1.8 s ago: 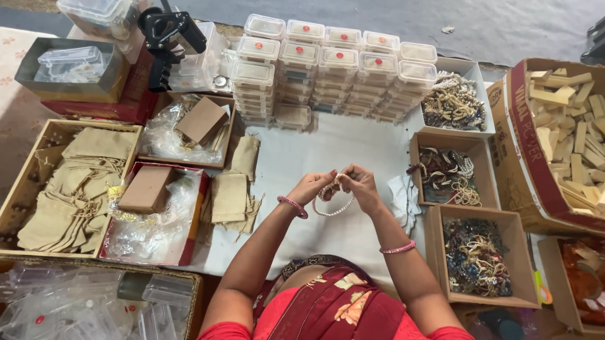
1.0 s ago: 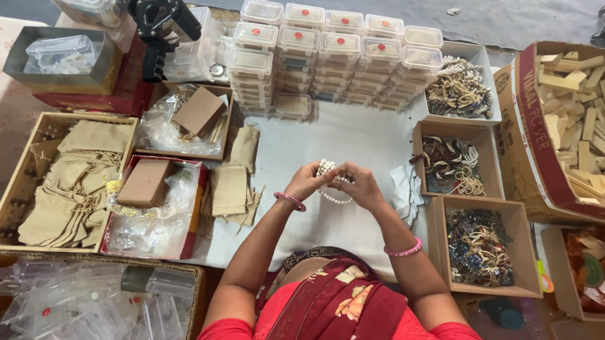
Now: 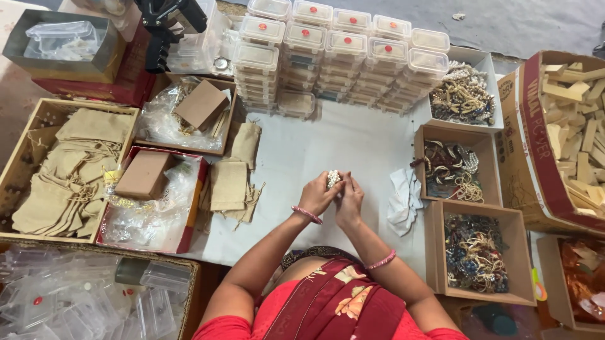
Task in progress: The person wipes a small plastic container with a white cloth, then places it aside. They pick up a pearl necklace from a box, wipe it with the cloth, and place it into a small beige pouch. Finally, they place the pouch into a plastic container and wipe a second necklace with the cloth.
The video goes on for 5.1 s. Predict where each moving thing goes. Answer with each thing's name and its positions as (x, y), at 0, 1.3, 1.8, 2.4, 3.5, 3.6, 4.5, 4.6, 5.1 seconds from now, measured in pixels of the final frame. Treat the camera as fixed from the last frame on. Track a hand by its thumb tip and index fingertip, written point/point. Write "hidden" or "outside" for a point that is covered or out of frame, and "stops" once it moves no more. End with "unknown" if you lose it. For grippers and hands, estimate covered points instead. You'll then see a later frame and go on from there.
white pearl necklace: (333, 178) (336, 202) (333, 194) (327, 200) (324, 209) (323, 209) (323, 206) (322, 207) (325, 214)
beige drawstring pouch: (228, 185) (228, 185) (228, 185) (228, 185) (228, 181) (234, 182) (287, 187) (287, 188) (292, 195)
left hand: (345, 182)/(333, 183) (341, 209)/(335, 185) (335, 201)/(326, 178) (339, 211)/(321, 181) (224, 202)/(227, 202) (241, 199)/(242, 199) (312, 196)/(308, 191) (314, 196)/(307, 193) (321, 201)/(316, 200)
right hand: (348, 175)/(340, 176) (341, 186)/(323, 190) (340, 188)/(326, 180) (330, 193)/(321, 183) (332, 199)/(320, 193) (331, 199)/(319, 193) (330, 192)/(322, 192) (327, 193)/(318, 193) (326, 194)/(328, 195)

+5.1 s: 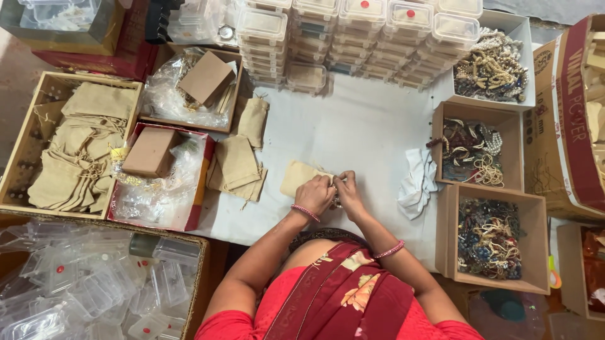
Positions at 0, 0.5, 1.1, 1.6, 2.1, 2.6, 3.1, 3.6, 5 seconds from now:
white pearl necklace: (336, 198) (338, 185) (348, 176) (346, 176) hidden hidden hidden hidden hidden
beige drawstring pouch: (302, 178) (303, 185) (317, 175) (329, 181) (328, 179) (333, 185) (330, 171) stops
left hand: (331, 186)/(327, 184) (330, 183)/(327, 183) (333, 169)/(337, 171) (340, 190)/(337, 174) (339, 189)/(338, 165) (332, 187)/(330, 176) (321, 196)/(322, 189) (332, 191)/(330, 185) (336, 189)/(329, 176)
right hand: (337, 178)/(339, 178) (338, 180)/(334, 171) (336, 181)/(340, 166) (340, 178)/(342, 165) (338, 191)/(333, 183) (341, 188)/(341, 179) (347, 190)/(342, 186) (341, 197)/(335, 194) (336, 182)/(337, 178)

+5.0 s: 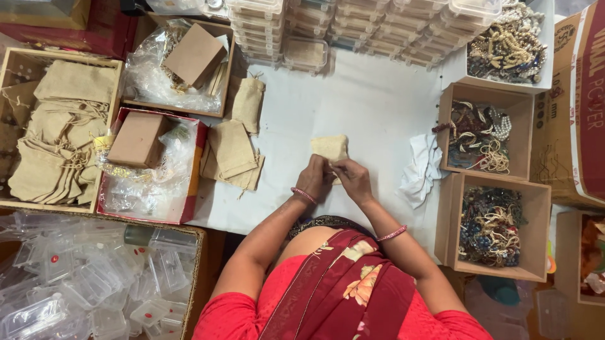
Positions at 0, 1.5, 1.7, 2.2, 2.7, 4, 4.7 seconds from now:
beige drawstring pouch: (330, 153) (330, 156) (331, 158) (331, 159) (340, 182) (327, 161) (330, 161)
left hand: (333, 175)/(326, 162) (331, 177)/(327, 171) (327, 181)/(324, 177) (325, 182)/(324, 178) (330, 170)/(327, 168) (320, 172)/(321, 166) (324, 161)/(323, 155)
right hand: (334, 168)/(335, 164) (338, 177)/(339, 174) (343, 174)/(345, 171) (348, 185)/(339, 171) (357, 167)/(355, 171) (340, 174)/(338, 169) (338, 162)/(335, 150)

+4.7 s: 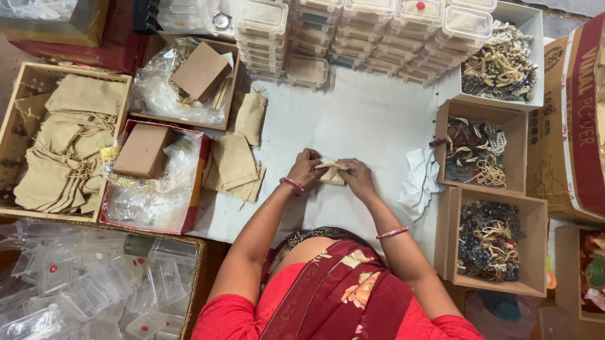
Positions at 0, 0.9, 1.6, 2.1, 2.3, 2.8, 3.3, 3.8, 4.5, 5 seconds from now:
beige drawstring pouch: (331, 171) (339, 181) (331, 196) (301, 215) (299, 201) (302, 200) (307, 201) (344, 195) (330, 177) (331, 178)
small clear plastic container: (174, 250) (174, 250) (174, 250) (174, 250) (174, 250) (199, 239) (168, 263) (312, 182) (331, 176) (332, 179)
left hand: (326, 171)/(324, 165) (338, 178)/(331, 163) (330, 173)/(322, 185) (296, 191)/(292, 207) (223, 213)/(212, 210) (196, 237)/(174, 232) (116, 282)/(124, 253) (293, 165)/(294, 163) (324, 183)/(315, 167) (310, 195)/(311, 178)
right hand: (339, 172)/(336, 160) (339, 183)/(338, 171) (333, 188)/(333, 179) (304, 197)/(298, 206) (305, 192)/(299, 198) (310, 189)/(302, 198) (315, 190)/(308, 200) (357, 185)/(347, 192) (332, 188)/(328, 180) (334, 216)/(329, 207)

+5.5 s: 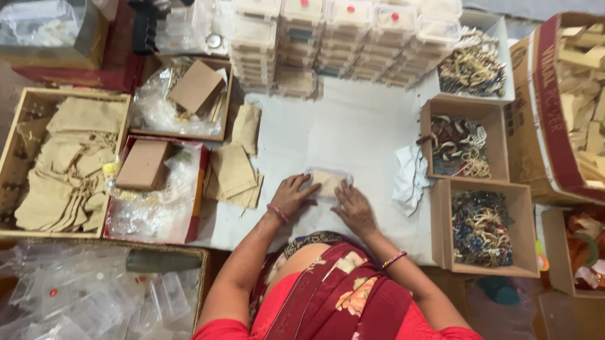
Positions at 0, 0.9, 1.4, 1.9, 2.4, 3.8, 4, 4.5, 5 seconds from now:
beige drawstring pouch: (327, 183) (338, 175) (345, 107) (340, 87) stops
small clear plastic container: (328, 184) (340, 176) (347, 108) (341, 88) stops
black and gold twisted necklace: (450, 137) (450, 137) (450, 137) (450, 137) (450, 137) (460, 133) (500, 122) (379, 151) (338, 159)
left hand: (314, 202)/(319, 183) (313, 205)/(305, 179) (316, 201)/(311, 182) (319, 200)/(313, 180) (313, 201)/(308, 180) (309, 199)/(303, 178) (309, 201)/(303, 180) (297, 182)/(292, 169) (324, 196)/(322, 172)
right hand: (334, 207)/(336, 188) (350, 190)/(350, 176) (355, 124)/(355, 111) (350, 109)/(351, 96) (336, 148)/(344, 128) (467, 127)/(467, 124) (522, 99)/(521, 93) (401, 161)/(403, 127) (405, 188)/(401, 167)

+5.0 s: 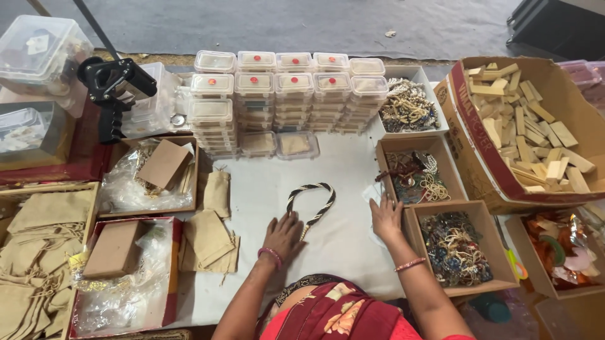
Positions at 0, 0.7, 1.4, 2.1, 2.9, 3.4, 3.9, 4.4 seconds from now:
black and gold twisted necklace: (311, 203) (307, 194) (325, 197) (324, 196) (321, 198) (315, 204) (311, 202) (325, 200)
white wiping cloth: (375, 200) (305, 193) (313, 173) (299, 176) (272, 192) (350, 170) (339, 177) (280, 192)
left hand: (305, 241)/(298, 218) (282, 235)/(281, 226) (286, 235)/(287, 222) (282, 237)/(278, 219) (280, 237)/(277, 223) stops
right hand: (379, 218)/(372, 198) (302, 220)/(286, 215) (318, 197)/(310, 188) (300, 204)/(292, 193) (287, 218)/(274, 210) (348, 187)/(341, 179) (347, 200)/(340, 192) (296, 220)/(281, 209)

